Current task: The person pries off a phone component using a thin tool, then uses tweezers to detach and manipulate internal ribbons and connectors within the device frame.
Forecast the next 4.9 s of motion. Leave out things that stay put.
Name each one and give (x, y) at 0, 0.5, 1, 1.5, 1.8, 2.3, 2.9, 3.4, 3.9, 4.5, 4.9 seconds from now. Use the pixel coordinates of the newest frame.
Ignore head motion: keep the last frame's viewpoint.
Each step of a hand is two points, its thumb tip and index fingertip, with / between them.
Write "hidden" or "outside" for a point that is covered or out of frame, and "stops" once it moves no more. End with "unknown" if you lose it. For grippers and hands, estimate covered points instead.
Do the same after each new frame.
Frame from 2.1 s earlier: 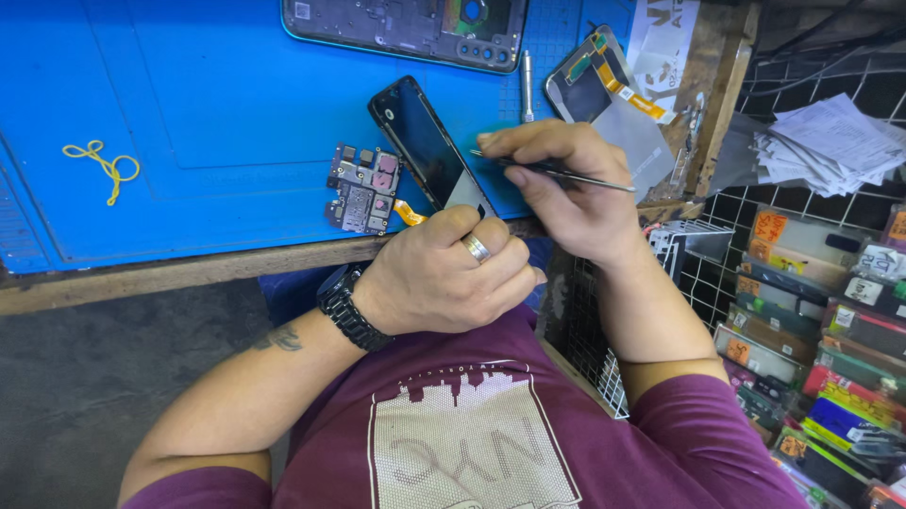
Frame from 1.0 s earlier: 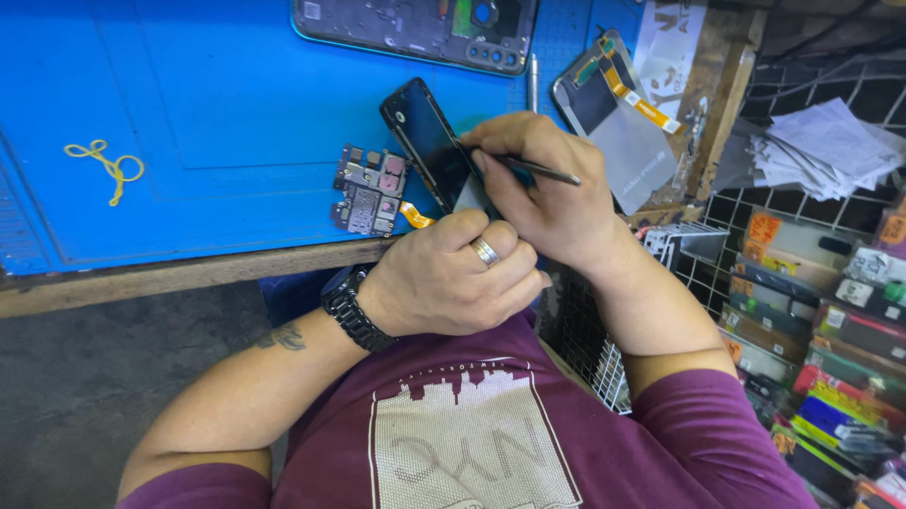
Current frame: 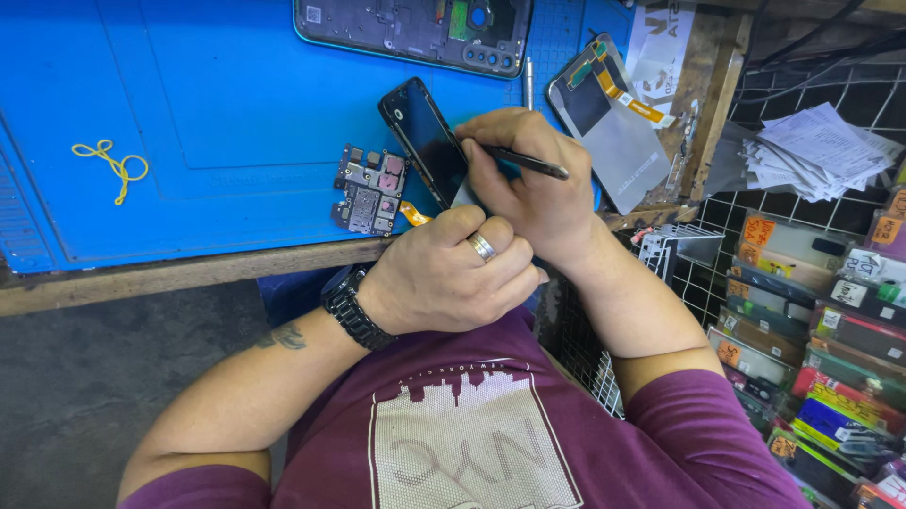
black tweezers: (514, 157) (529, 167) (538, 156) (530, 160) (525, 158) (531, 140) (543, 143) (535, 147) (535, 148) (541, 142) (532, 138)
right hand: (468, 145)/(485, 134) (478, 156)/(500, 145) (491, 149)/(511, 133) (482, 159)/(506, 147) (481, 157)/(499, 138) (487, 152)/(516, 124) (497, 150)/(528, 132) (488, 156)/(517, 134) (490, 157)/(518, 136) (497, 144)/(520, 129) (486, 137)/(513, 125)

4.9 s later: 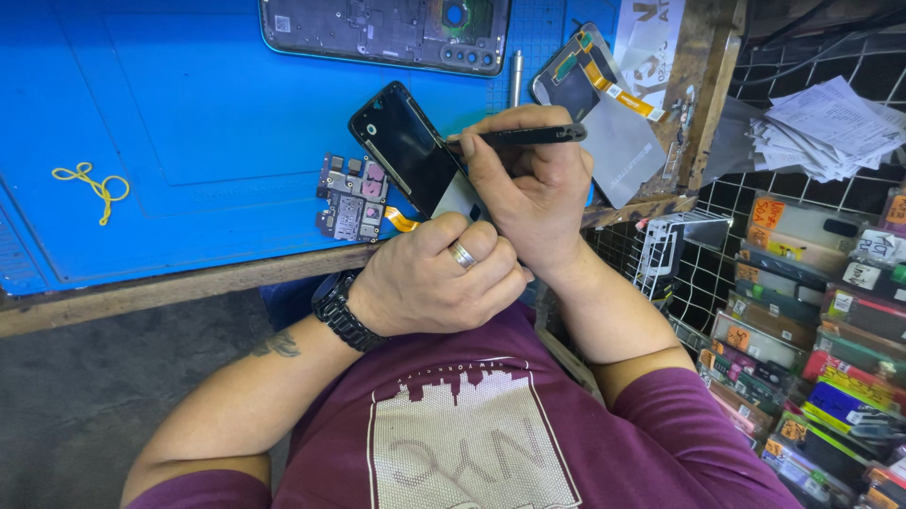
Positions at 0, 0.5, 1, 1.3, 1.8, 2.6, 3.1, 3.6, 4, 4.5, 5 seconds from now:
black tweezers: (515, 137) (520, 137) (509, 117) (515, 116) (517, 118) (511, 117) (500, 111) (494, 129) (457, 123) (436, 110) (440, 99)
right hand: (467, 137)/(494, 124) (472, 136)/(503, 120) (456, 115)/(487, 102) (462, 118)/(492, 102) (466, 119)/(495, 111) (464, 121)/(489, 111) (454, 117)/(480, 101) (477, 122)/(464, 100) (443, 135)/(449, 120) (437, 122)/(446, 108) (441, 111)/(451, 97)

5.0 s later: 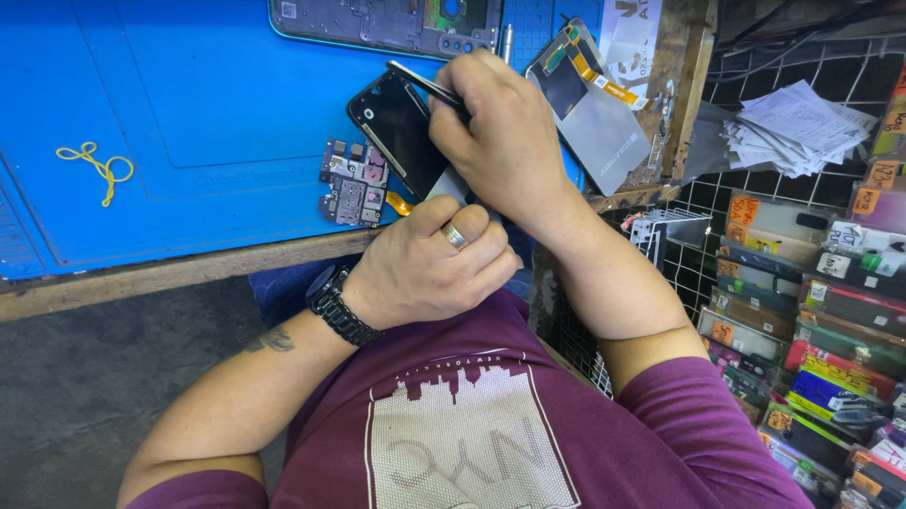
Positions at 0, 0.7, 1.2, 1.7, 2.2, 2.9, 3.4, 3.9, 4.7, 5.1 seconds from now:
black and silver phone frame: (420, 153) (425, 153) (424, 154) (420, 157) (425, 154) (423, 152) (426, 151) (429, 163) (427, 177) (436, 191)
black tweezers: (442, 93) (507, 89) (441, 97) (427, 85) (518, 100) (527, 125) (490, 138) (476, 138) (483, 152) (565, 121)
left hand: (502, 262)/(485, 261) (506, 256)/(487, 255) (498, 259)/(484, 257) (497, 261)/(485, 255) (501, 256)/(487, 251) (503, 261)/(491, 242) (487, 255)/(490, 238) (437, 254)/(439, 190) (418, 249)/(421, 166) (425, 252)/(423, 177)
right hand: (442, 105)/(452, 92) (494, 97)/(503, 90) (435, 112)/(439, 94) (431, 102)/(448, 86) (506, 105)/(514, 107) (512, 129)/(515, 131) (474, 142)/(471, 125) (461, 142)/(464, 118) (465, 155)/(466, 138) (530, 132)/(519, 106)

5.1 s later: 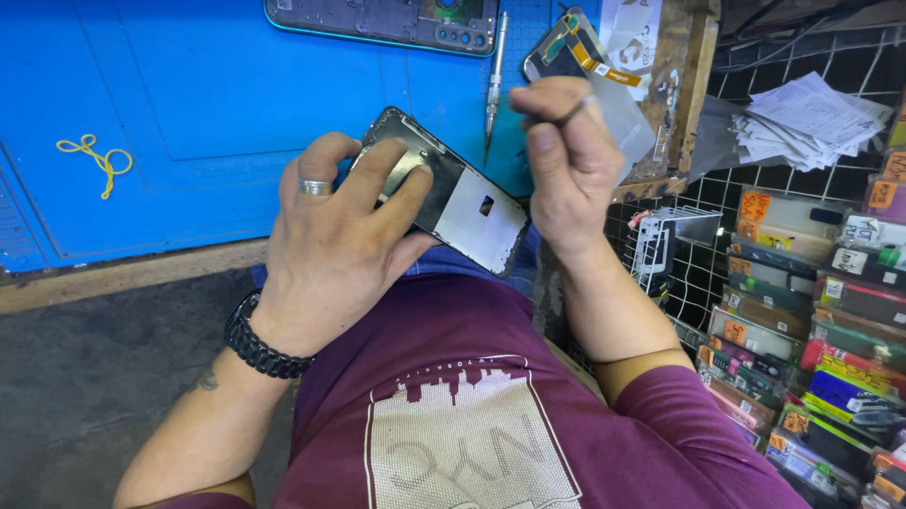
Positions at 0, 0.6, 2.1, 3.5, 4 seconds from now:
black tweezers: (566, 116) (535, 112) (504, 108) (501, 114) (480, 113)
left hand: (427, 249)/(425, 174) (445, 240)/(439, 174) (428, 233)/(438, 175) (426, 236)/(435, 174) (428, 228)/(434, 170)
right hand: (531, 128)/(520, 102) (485, 134)/(517, 104) (457, 122)/(460, 101) (453, 126)/(459, 109) (436, 120)/(433, 107)

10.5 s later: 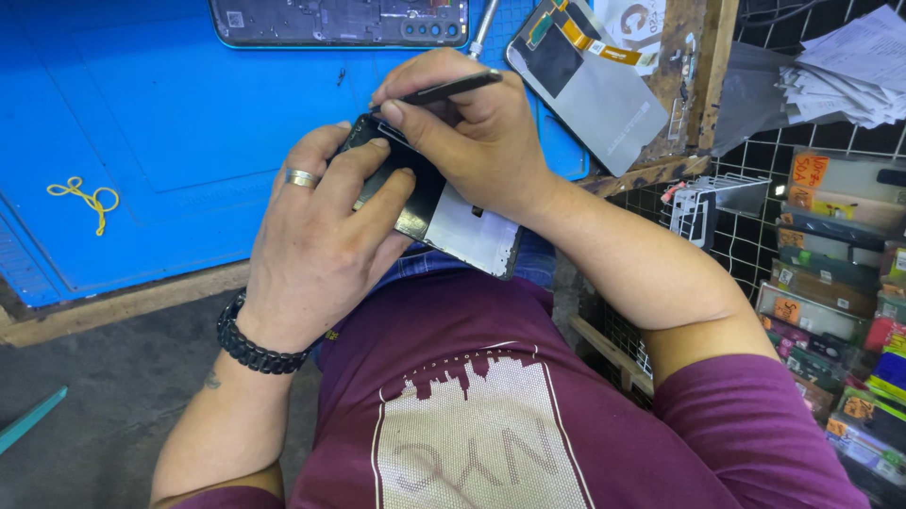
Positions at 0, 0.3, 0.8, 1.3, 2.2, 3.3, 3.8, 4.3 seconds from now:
black tweezers: (436, 93) (439, 90) (354, 132) (343, 133) (604, 32) (517, 153) (496, 162) (489, 177)
right hand: (392, 114)/(390, 99) (395, 111)/(389, 90) (392, 122)/(357, 102) (369, 121)/(369, 106) (558, 56)/(561, 58) (486, 159)/(491, 135) (466, 159)/(473, 143) (453, 167)/(466, 152)

